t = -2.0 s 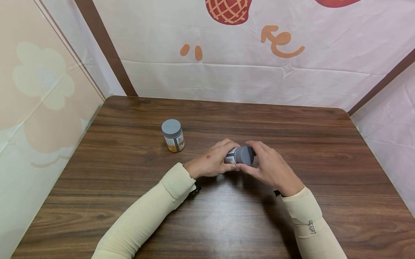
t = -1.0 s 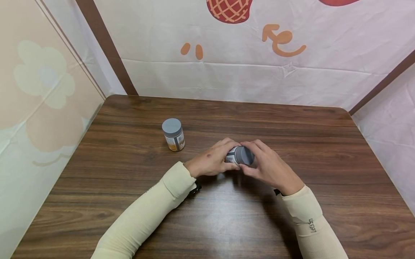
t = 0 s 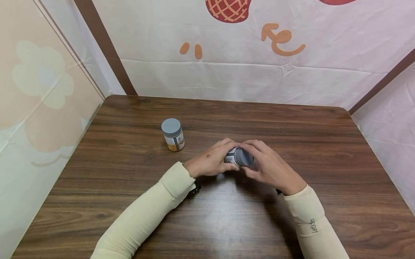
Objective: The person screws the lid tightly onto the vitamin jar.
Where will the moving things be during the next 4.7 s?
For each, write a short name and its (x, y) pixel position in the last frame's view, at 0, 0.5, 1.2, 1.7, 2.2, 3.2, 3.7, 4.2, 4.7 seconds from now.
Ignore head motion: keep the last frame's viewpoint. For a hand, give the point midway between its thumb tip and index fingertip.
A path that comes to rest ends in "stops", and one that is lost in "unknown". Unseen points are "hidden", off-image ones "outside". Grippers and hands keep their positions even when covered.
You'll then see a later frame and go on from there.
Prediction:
vitamin jar: (230, 156) (230, 156) (230, 155) (230, 154) (230, 153) (236, 151) (238, 148) (241, 146) (242, 144)
gray jar lid with orange inside: (244, 157) (244, 156) (243, 155) (243, 154) (243, 151) (239, 141) (241, 137) (243, 134) (244, 133)
left hand: (232, 158) (233, 157) (233, 157) (231, 157) (228, 155) (229, 146) (229, 143) (231, 139) (233, 138)
right hand: (233, 157) (233, 157) (233, 156) (233, 154) (233, 152) (235, 148) (237, 146) (240, 143) (241, 141)

